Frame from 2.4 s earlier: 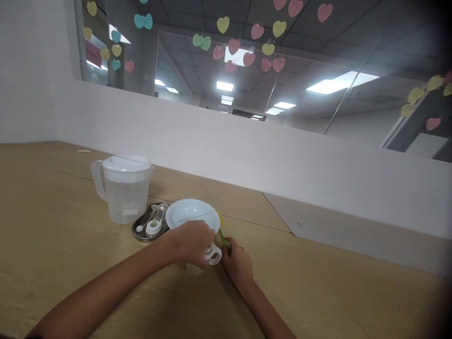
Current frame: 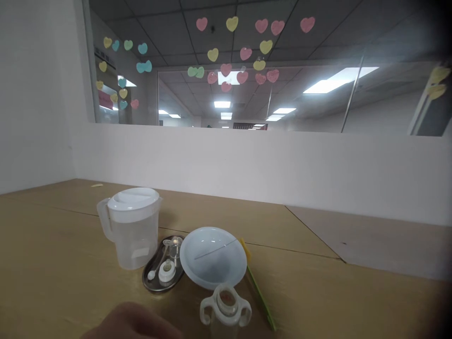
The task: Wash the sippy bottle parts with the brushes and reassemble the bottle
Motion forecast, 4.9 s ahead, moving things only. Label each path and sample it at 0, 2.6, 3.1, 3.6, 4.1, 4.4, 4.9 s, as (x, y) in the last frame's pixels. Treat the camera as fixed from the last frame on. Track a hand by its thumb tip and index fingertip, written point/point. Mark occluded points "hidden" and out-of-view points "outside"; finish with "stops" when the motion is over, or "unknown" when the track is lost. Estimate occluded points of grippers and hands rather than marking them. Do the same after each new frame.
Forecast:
thin wire straw brush: (215, 250) (215, 250) (215, 250) (215, 250) (213, 251) (214, 251) (210, 239)
weighted bottle straw: (159, 262) (159, 262) (159, 262) (159, 262) (153, 273) (164, 251) (197, 228)
clear silicone nipple: (175, 245) (175, 245) hidden hidden hidden (179, 231) (201, 213)

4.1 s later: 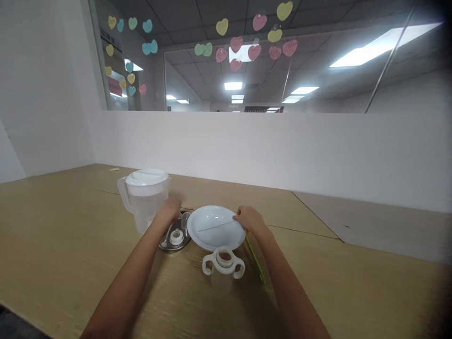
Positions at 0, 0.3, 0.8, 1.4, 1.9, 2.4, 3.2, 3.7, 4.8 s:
thin wire straw brush: (217, 225) (218, 225) (213, 212) (241, 200) (223, 202) (226, 197) (234, 191) (249, 191) (231, 219)
weighted bottle straw: (166, 237) (174, 220) (202, 203) (207, 208) (207, 215) (215, 217) (211, 211) (206, 219) hidden
clear silicone nipple: hidden (187, 206) (206, 190) (214, 196) (217, 201) (221, 202) (221, 199) (212, 213) (223, 227)
left hand: (172, 223)/(175, 220) (179, 212)/(185, 201) (201, 196)/(203, 195) (209, 201)/(212, 199) (215, 206)/(216, 204) (224, 208)/(223, 209) (219, 205)/(218, 204) (210, 215)/(213, 214) (217, 226)/(220, 232)
right hand: (235, 217)/(238, 216) (234, 213)/(234, 212) (222, 188)/(218, 202) (249, 196)/(235, 207) (220, 191)/(217, 204) (226, 185)/(223, 195) (255, 170)/(243, 179) (294, 163)/(277, 173) (242, 217)/(240, 217)

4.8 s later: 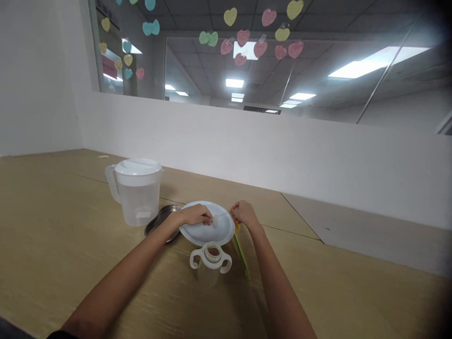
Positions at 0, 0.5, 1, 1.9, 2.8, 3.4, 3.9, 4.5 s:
thin wire straw brush: (222, 215) (205, 234) stops
weighted bottle straw: hidden (212, 220) (206, 267) stops
clear silicone nipple: (214, 222) (227, 209) (231, 211) (229, 222) (215, 208) (206, 200) (212, 194) (209, 193)
white screw collar: (168, 232) (168, 232) (168, 232) (168, 232) (165, 230) (208, 209) (215, 201) (213, 201)
left hand: (208, 221)/(211, 227) (224, 211)/(228, 217) (227, 221)/(229, 230) (224, 233)/(228, 235) (167, 225)/(169, 223) (203, 202)/(221, 194) (211, 197)/(226, 187) (200, 190)/(201, 198)
right hand: (233, 214)/(231, 214) (226, 192)/(221, 199) (227, 214)/(227, 218) (226, 222)/(220, 219) (214, 244)/(204, 217) (194, 214)/(198, 197) (209, 201)/(201, 184) (207, 205)/(196, 176)

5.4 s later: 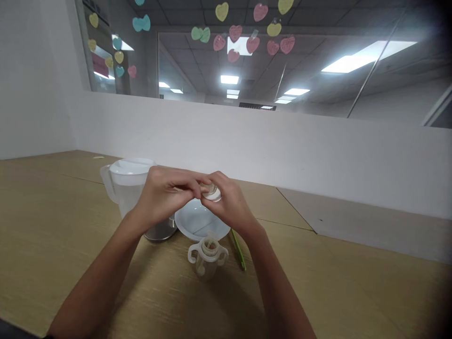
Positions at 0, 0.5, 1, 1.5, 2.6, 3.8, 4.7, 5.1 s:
clear silicone nipple: (210, 189) (210, 187) (226, 203) (214, 226) hidden hidden (210, 235) (210, 235)
white screw collar: (213, 194) (216, 196) (226, 206) (210, 240) (207, 245) (209, 250) (209, 246) (209, 246)
left hand: (206, 188)/(201, 199) (212, 185)/(204, 178) (207, 261)/(204, 224) (205, 262)/(204, 227) (204, 263)/(206, 235) (207, 263)/(204, 229) (169, 214)/(175, 205) (172, 217)/(169, 212)
right hand: (204, 194)/(198, 184) (206, 192)/(206, 192) (224, 208)/(220, 205) (214, 237)/(208, 231) (211, 238)/(200, 227) (201, 233)/(205, 228) (204, 226)/(209, 218) (205, 225)/(208, 216)

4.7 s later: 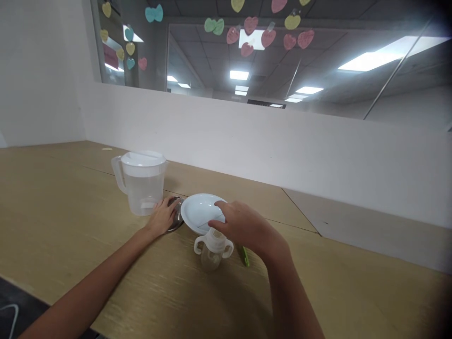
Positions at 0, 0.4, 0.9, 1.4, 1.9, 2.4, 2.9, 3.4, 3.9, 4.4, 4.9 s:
clear dome bottle cap: (174, 204) (176, 208) (201, 210) (221, 223) (220, 227) (220, 229) (220, 228) (220, 227) (220, 229) (237, 195) (214, 222)
left hand: (176, 208)/(181, 199) (179, 211)/(175, 205) (196, 222)/(192, 204) (216, 256)/(215, 222) (215, 255)/(214, 228) (217, 254)/(215, 233) (217, 255)/(217, 235) (217, 256)/(216, 235) (218, 254)/(217, 236) (218, 256)/(219, 230) (218, 255)/(218, 231)
right hand: (212, 221)/(217, 213) (213, 219)/(216, 211) (206, 217)/(194, 190) (233, 230)/(213, 218) (229, 240)/(212, 226) (227, 242)/(213, 226) (225, 244)/(212, 225) (226, 244)/(213, 225) (230, 241)/(214, 227) (231, 203)/(239, 185) (216, 228)/(213, 220)

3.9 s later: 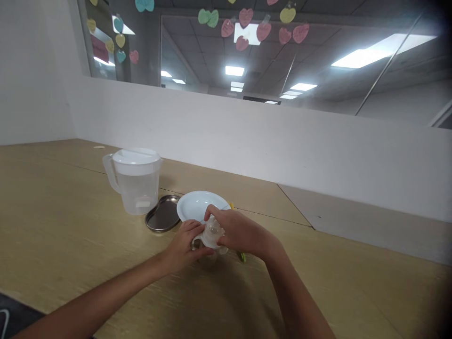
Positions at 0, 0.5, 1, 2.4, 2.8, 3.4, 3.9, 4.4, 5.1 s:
weighted bottle straw: hidden hidden hidden hidden hidden (215, 201) (201, 212) (203, 210) (214, 210)
clear silicone nipple: (215, 228) (215, 228) (215, 228) (216, 226) (220, 219) (238, 186) (217, 198) (219, 201) (232, 201)
white screw collar: (212, 236) (212, 236) (212, 236) (213, 235) (216, 228) (231, 189) (211, 200) (213, 202) (226, 202)
clear dome bottle cap: (215, 226) (233, 192) (211, 219) (207, 216) stops
left hand: (214, 251)/(213, 234) (214, 253)/(215, 228) (214, 252)/(215, 228) (214, 253)/(214, 231) (213, 252)/(215, 231) (208, 250)/(209, 220) (199, 229)/(203, 217) (199, 227)/(206, 218) (198, 226)/(204, 225)
right hand: (226, 238)/(210, 225) (226, 200)/(234, 182) (213, 225)/(209, 217) (221, 225)/(212, 227) (224, 218)/(214, 217) (243, 181)/(244, 179) (218, 193)/(220, 191) (218, 196)/(221, 195) (234, 199)/(233, 195)

